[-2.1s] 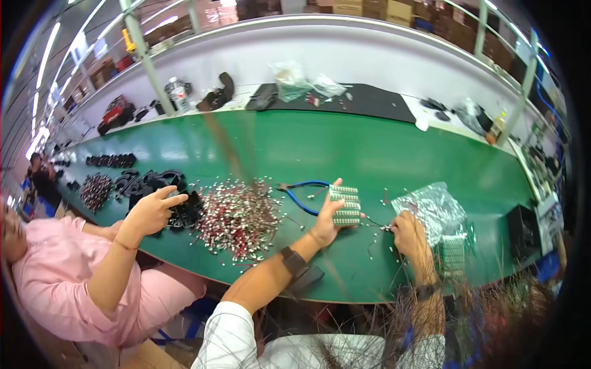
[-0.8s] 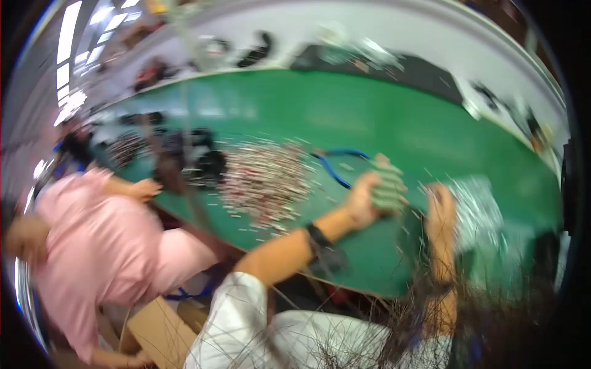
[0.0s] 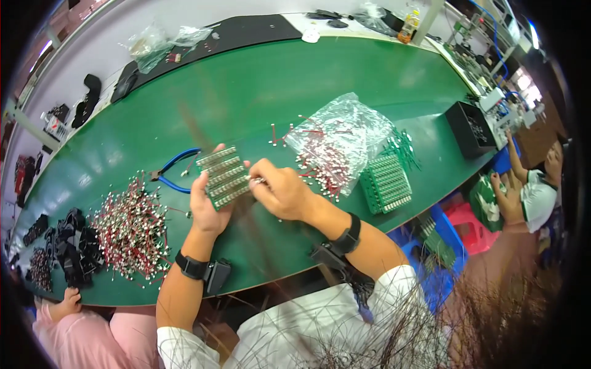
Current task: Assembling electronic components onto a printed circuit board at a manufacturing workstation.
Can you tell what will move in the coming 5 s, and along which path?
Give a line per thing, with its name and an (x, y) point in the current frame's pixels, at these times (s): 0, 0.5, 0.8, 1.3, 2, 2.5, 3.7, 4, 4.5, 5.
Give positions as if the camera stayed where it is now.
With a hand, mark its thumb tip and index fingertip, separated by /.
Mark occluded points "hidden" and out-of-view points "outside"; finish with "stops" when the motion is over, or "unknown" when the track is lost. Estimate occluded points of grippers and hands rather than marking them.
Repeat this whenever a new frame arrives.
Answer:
green circuit board panel with white connectors: (224, 177) (237, 181) (241, 189) (251, 196) (215, 173) (225, 181) (226, 190) (240, 187) stops
bunch of short red and black wires with white plugs: (259, 180) (271, 165) (274, 161) (273, 167) (248, 175) (266, 158) (263, 163) (285, 167) (279, 172) (278, 173)
left hand: (202, 170)/(224, 147) (209, 169)/(240, 148) (217, 170)/(246, 151) (209, 167)/(252, 152) (209, 180)/(217, 162) (217, 188)/(227, 154) (213, 191)/(229, 163) (237, 197)/(242, 162) (244, 204)/(248, 164) (244, 204)/(247, 164)
right hand: (254, 186)/(253, 177) (263, 169)/(263, 167) (267, 166)/(264, 159) (254, 182)/(264, 179) (235, 174)/(233, 173) (264, 158)/(263, 153) (257, 161)/(255, 157) (268, 164)/(266, 160) (261, 171)/(261, 168) (261, 169)/(261, 165)

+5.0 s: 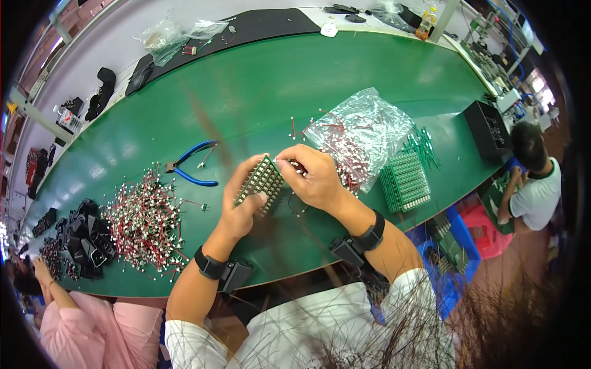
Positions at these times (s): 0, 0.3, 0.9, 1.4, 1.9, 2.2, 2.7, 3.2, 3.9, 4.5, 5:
green circuit board panel with white connectors: (260, 184) (261, 183) (264, 185) (263, 186) (263, 183) (249, 164) (249, 173) (259, 179) (263, 182) (263, 184) (258, 181)
bunch of short red and black wires with white plugs: (297, 167) (296, 171) (293, 173) (294, 172) (288, 168) (306, 157) (283, 167) (287, 173) (283, 173) (286, 173) (280, 168)
left hand: (262, 198)/(265, 157) (266, 200)/(266, 159) (267, 200)/(266, 160) (266, 202)/(265, 162) (268, 198)/(265, 158) (260, 177)/(245, 143) (254, 186)/(245, 151) (261, 194)/(258, 153) (263, 194)/(265, 155) (264, 198)/(264, 160) (261, 193)/(260, 155)
right hand: (280, 162)/(280, 158) (279, 165)/(280, 163) (279, 166)/(280, 163) (280, 167)/(282, 165) (277, 163)/(276, 157) (297, 155)/(292, 151) (278, 168)/(270, 162) (275, 169)/(276, 164) (275, 169)/(279, 166) (276, 170)/(284, 170) (274, 166)/(276, 161)

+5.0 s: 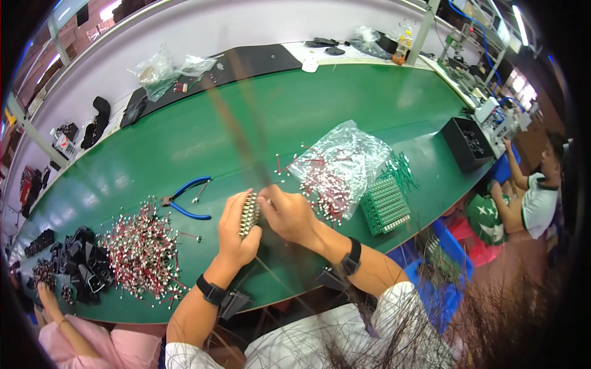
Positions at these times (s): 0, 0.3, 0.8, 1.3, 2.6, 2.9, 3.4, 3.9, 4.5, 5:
green circuit board panel with white connectors: (248, 214) (229, 208) (234, 205) (240, 207) (252, 214) (252, 214) (254, 216) (249, 213) (232, 204) (244, 209)
left hand: (252, 225)/(249, 191) (230, 215)/(222, 186) (237, 212)/(228, 183) (242, 217)/(235, 184) (254, 225)/(253, 191) (254, 225)/(254, 191) (254, 228)/(255, 191) (251, 226)/(250, 189) (238, 214)/(226, 183) (247, 222)/(241, 185)
right hand: (262, 200)/(264, 196) (269, 194)/(270, 189) (270, 196)/(263, 191) (264, 206)/(256, 197) (265, 208)/(270, 205) (264, 208)/(269, 205) (264, 208)/(268, 204) (263, 204)/(264, 198) (266, 205)/(265, 202) (259, 211)/(257, 209)

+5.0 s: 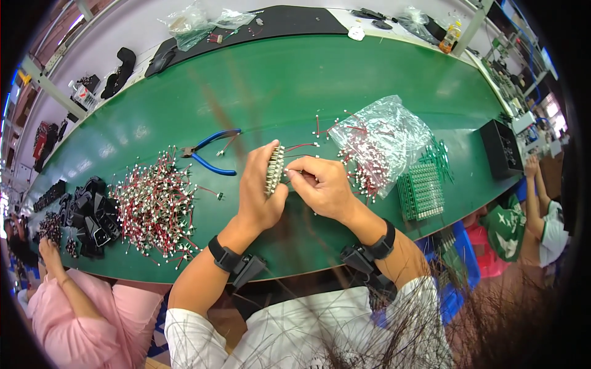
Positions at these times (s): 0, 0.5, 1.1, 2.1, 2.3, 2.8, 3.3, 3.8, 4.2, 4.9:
green circuit board panel with white connectors: (275, 169) (279, 172) (278, 172) (283, 173) (283, 173) (284, 176) (262, 160) (263, 160) (268, 164) (279, 171)
left hand: (276, 183)/(275, 142) (280, 185)/(282, 145) (279, 187)/(281, 144) (285, 185)/(285, 145) (284, 184)/(286, 145) (285, 189)/(287, 148) (266, 171)/(259, 135) (266, 172)/(258, 134) (271, 177)/(265, 135) (282, 182)/(280, 142)

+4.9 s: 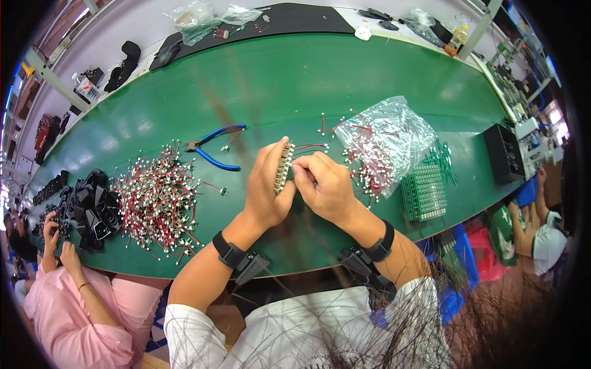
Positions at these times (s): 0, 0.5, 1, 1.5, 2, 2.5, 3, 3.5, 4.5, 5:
green circuit board panel with white connectors: (284, 167) (285, 167) (291, 168) (291, 152) (281, 147) (280, 148) (279, 148) (277, 147) (270, 146) (260, 147)
bunch of short red and black wires with white plugs: (308, 175) (307, 174) (310, 170) (333, 160) (320, 158) (332, 146) (314, 155) (315, 156) (310, 136) (308, 165)
left hand: (286, 179)/(286, 138) (288, 177)/(288, 138) (288, 181)/(294, 139) (295, 168)/(284, 126) (284, 164)/(272, 125) (283, 165)/(271, 125) (283, 165)/(273, 126) (281, 164)/(272, 126) (281, 164)/(267, 127) (268, 159)/(249, 125)
right hand: (296, 165)/(298, 163) (298, 166)/(299, 163) (301, 166)/(305, 165) (326, 154)/(320, 148) (317, 154)/(309, 154) (328, 145)/(321, 133) (308, 156)/(303, 148) (319, 152)/(309, 148) (321, 135)/(311, 122) (299, 159)/(297, 151)

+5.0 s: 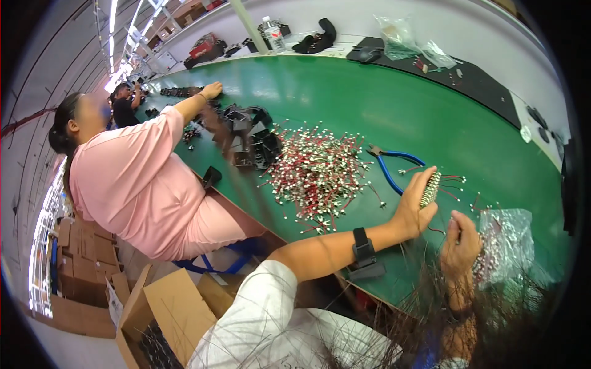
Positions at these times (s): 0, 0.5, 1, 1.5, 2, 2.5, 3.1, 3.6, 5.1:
green circuit board panel with white connectors: (430, 189) (431, 196) (434, 203) (432, 201) (431, 201) (432, 200) (445, 206) (438, 209) (444, 208)
bunch of short red and black wires with white plugs: (457, 228) (445, 225) (448, 224) (444, 223) (444, 223) (444, 218) (454, 222) (447, 225) (454, 222)
left hand: (430, 203)/(432, 166) (429, 207)/(439, 172) (432, 212)/(445, 183) (429, 211)/(443, 180) (426, 209)/(443, 179) (437, 212)/(443, 180) (442, 217)/(454, 184) (435, 216)/(453, 188) (442, 219)/(452, 183)
right hand: (454, 219)/(457, 212) (441, 218)/(446, 213) (442, 214)/(446, 211) (439, 215)/(442, 209) (438, 216)/(442, 212) (437, 217)/(442, 209) (451, 219)/(450, 215) (444, 216)/(445, 214) (449, 214)/(449, 213)

